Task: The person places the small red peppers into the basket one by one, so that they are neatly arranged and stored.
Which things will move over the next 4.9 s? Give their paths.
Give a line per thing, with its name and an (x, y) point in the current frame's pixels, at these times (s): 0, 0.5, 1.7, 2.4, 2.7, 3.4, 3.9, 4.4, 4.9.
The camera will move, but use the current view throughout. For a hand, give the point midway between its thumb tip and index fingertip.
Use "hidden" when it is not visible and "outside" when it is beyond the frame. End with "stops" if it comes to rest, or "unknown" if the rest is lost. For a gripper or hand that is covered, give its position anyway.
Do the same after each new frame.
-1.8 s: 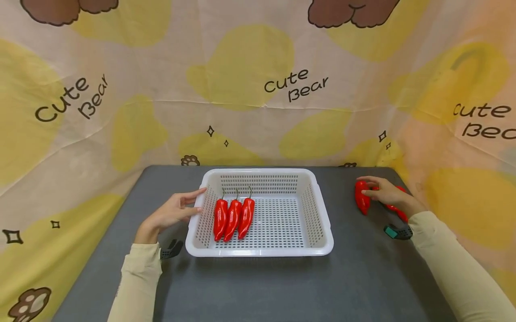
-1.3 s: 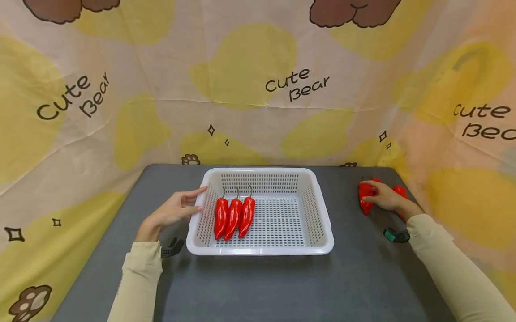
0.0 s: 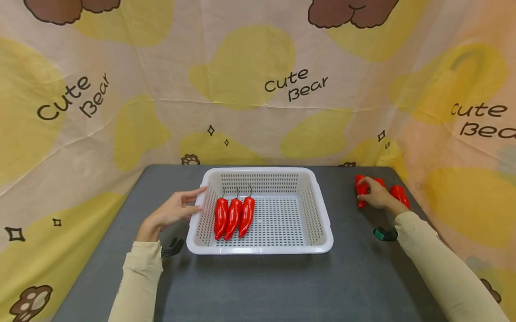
small red pepper: (361, 191) (358, 184) (316, 164) (289, 164) (278, 166) (254, 187) (255, 191) (258, 198) (259, 204)
right hand: (356, 191) (356, 181) (312, 161) (285, 161) (274, 164) (249, 186) (249, 189) (249, 196) (252, 200)

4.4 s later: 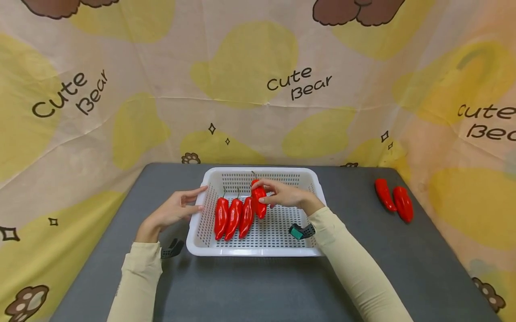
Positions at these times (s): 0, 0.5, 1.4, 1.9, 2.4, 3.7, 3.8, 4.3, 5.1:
small red pepper: (259, 199) (260, 205) (263, 212) (263, 212) stops
right hand: (250, 196) (253, 201) (254, 207) (255, 208) (254, 210) (254, 207) (254, 206) (254, 201) (255, 197)

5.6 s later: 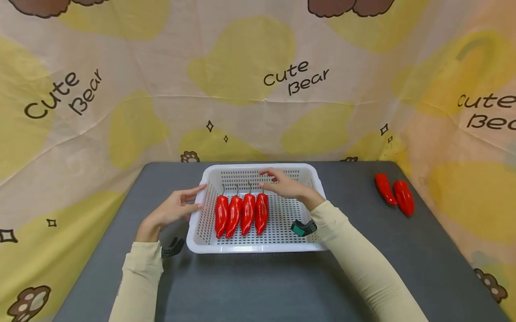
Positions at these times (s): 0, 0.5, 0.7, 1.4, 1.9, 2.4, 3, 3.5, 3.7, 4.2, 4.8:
small red pepper: (385, 189) (385, 189) (385, 189) (385, 189) (385, 189) (385, 189) (379, 191) (372, 190) (369, 189) (354, 171) (321, 165)
right hand: (257, 180) (284, 160) (296, 158) (339, 163) (364, 164) (378, 171) (374, 183) (366, 188) (361, 188) (347, 168) (315, 163)

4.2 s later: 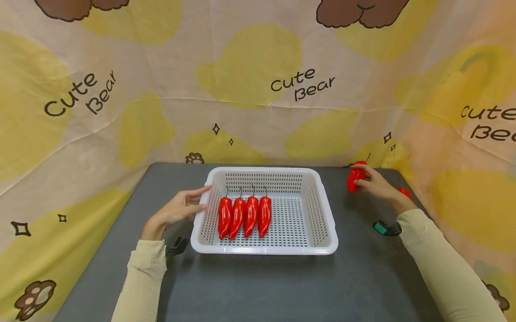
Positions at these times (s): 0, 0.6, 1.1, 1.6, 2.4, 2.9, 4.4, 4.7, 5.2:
small red pepper: (356, 176) (324, 169) (292, 180) (280, 192) (281, 206) (282, 210) (279, 216) stops
right hand: (350, 174) (318, 167) (285, 180) (273, 193) (272, 203) (274, 208) (272, 210) (274, 207) (280, 196)

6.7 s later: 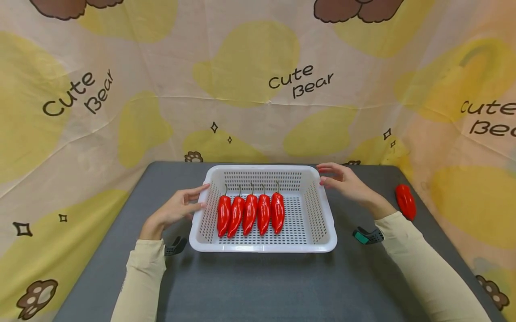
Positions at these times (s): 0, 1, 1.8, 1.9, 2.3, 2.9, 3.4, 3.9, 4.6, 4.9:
small red pepper: (406, 202) (406, 202) (406, 202) (406, 202) (406, 202) (404, 202) (404, 200) (404, 200) (404, 200) (389, 189)
right hand: (316, 174) (354, 188) (388, 187) (391, 188) (403, 190) (402, 198) (400, 198) (400, 198) (401, 197) (386, 184)

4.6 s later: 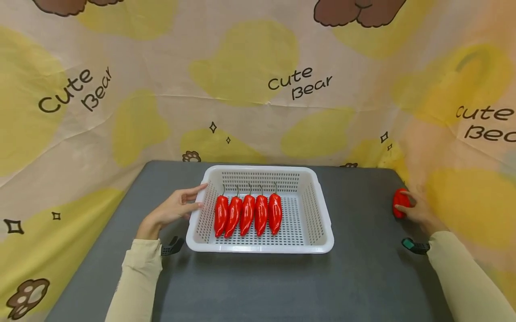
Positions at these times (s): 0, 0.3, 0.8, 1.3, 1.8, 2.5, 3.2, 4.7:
small red pepper: (401, 203) (387, 192) (348, 178) (331, 182) (311, 189) (294, 199) (292, 201) (286, 210)
right hand: (398, 199) (383, 187) (348, 172) (329, 177) (307, 185) (289, 198) (286, 199) (282, 206)

